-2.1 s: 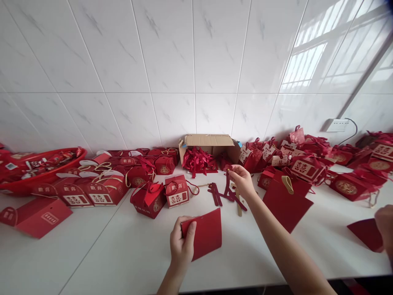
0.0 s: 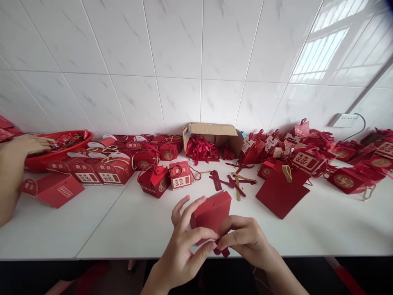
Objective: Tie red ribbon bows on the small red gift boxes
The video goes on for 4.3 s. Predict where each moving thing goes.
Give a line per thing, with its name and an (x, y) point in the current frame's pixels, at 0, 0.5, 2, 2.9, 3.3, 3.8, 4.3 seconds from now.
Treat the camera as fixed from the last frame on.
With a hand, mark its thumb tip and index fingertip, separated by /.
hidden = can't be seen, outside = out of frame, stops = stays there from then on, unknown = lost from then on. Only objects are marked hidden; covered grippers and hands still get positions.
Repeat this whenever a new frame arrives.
plain red gift box: (212, 215) (212, 218) (214, 219) (211, 224) (216, 231) (215, 232) (217, 226)
red handle strap: (222, 247) (213, 259) (206, 216) (190, 220) (207, 218) (206, 227) (208, 230)
left hand: (208, 239)/(216, 238) (202, 248)/(210, 252) (202, 210)/(206, 207) (189, 219)/(184, 208) (203, 217)/(212, 211) (205, 222)/(213, 218) (206, 230)/(215, 233)
right hand: (223, 247)/(214, 251) (220, 262)/(207, 269) (214, 209)/(214, 210) (214, 236)/(223, 233) (218, 244)/(229, 239) (215, 236)/(224, 233) (218, 231)/(228, 229)

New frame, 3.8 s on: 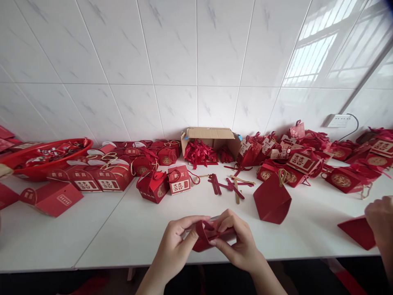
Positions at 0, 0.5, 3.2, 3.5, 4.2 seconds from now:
plain red gift box: (210, 234) (212, 228) hidden (337, 181) (316, 181)
red gift box with gold handle: (272, 200) (272, 200) hidden (313, 183) (308, 179)
left hand: (203, 226)/(210, 221) (204, 234)/(212, 236) (155, 246)/(155, 233) (156, 248)/(157, 233) (147, 228)/(135, 222)

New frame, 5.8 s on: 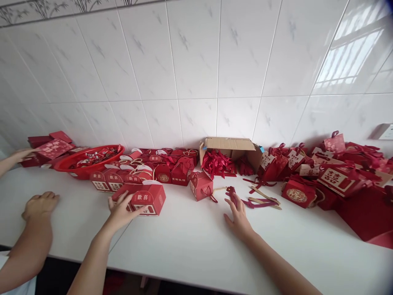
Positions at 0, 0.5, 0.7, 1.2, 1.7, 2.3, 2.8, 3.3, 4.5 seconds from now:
red house-shaped gift box: hidden (158, 199) (158, 199) (158, 199) (174, 202) (171, 184) stops
red house-shaped gift box: hidden (127, 198) (130, 202) (145, 186) (154, 183) stops
bunch of red and gold straps: (246, 199) (246, 199) (246, 199) (246, 199) (246, 199) (246, 199) (246, 199) (246, 199) (262, 195)
right hand: (228, 215)/(224, 201) (228, 215)/(225, 201) (228, 214)/(225, 201) (228, 214)/(225, 201) (229, 215)/(225, 201) (231, 213)/(226, 202) (235, 214)/(228, 211) (231, 231)/(227, 214) (267, 208)/(262, 208)

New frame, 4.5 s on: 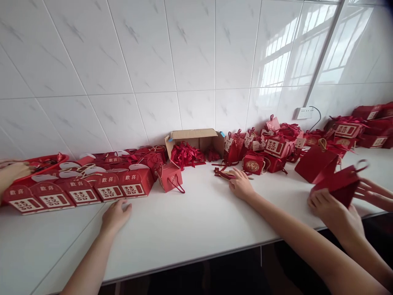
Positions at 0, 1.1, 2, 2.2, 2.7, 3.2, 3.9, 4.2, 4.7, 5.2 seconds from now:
bunch of red and gold straps: (226, 174) (231, 177) (221, 175) (218, 174) (195, 187) (193, 190) (193, 190) stops
left hand: (129, 204)/(127, 203) (129, 197)/(118, 192) (205, 193)/(206, 180) (205, 190)/(204, 185) (197, 178)/(202, 181) (194, 179)/(192, 187) (196, 178)/(196, 185) (198, 179)/(198, 184) (201, 178)/(209, 181) (201, 182)/(203, 183)
right hand: (230, 183)/(227, 185) (241, 183)/(238, 184) (223, 175)/(222, 177) (219, 174)/(219, 177) (207, 185)/(202, 188) (241, 175)/(240, 176) (240, 176)/(239, 176) (236, 174)/(237, 174) (200, 188)/(201, 188) (229, 178)/(224, 178)

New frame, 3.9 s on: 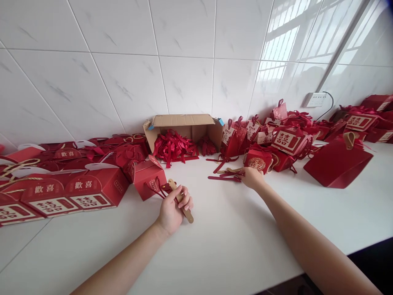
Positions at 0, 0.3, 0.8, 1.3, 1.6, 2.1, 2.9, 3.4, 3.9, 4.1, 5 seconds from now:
bunch of red and gold straps: (181, 202) (181, 202) (185, 202) (184, 204) (183, 204) (182, 205) (184, 205) (183, 206) (183, 206) (188, 209) (187, 209)
red handle strap: (224, 179) (224, 179) (224, 179) (218, 178) (212, 186) (208, 190) stops
left hand: (184, 186)/(185, 196) (187, 188)/(187, 196) (192, 187)/(203, 189) (191, 191)/(195, 194) (190, 190)/(193, 194) (188, 188)/(196, 192) (188, 189)/(194, 196) (188, 189)/(193, 196) (192, 191)/(196, 197) (199, 196)/(202, 203) (202, 201)/(200, 208)
right hand: (241, 176)/(239, 176) (237, 175)/(238, 174) (189, 203)/(192, 202) (228, 180)/(222, 179) (220, 185)/(217, 189) (276, 150)/(288, 135) (234, 169)/(235, 171) (238, 168)/(240, 171) (233, 173)/(232, 175) (210, 193)/(211, 193) (201, 202)/(198, 202)

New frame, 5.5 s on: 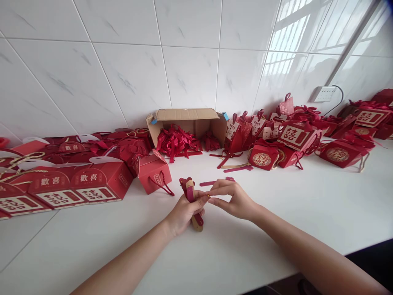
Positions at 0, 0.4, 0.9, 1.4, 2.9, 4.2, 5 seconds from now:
bunch of red and gold straps: (192, 203) (193, 204) (196, 204) (193, 204) (191, 201) (192, 202) (186, 197)
left hand: (209, 196)/(209, 200) (211, 196)/(208, 203) (213, 199)/(207, 205) (207, 189)/(198, 203) (205, 188)/(205, 195) (206, 191)/(205, 195) (188, 176)/(199, 186)
right hand: (209, 199)/(202, 197) (210, 198)/(206, 201) (212, 198)/(210, 207) (206, 194)/(204, 194) (235, 137)/(232, 136) (222, 161)/(221, 159) (196, 188)/(193, 189)

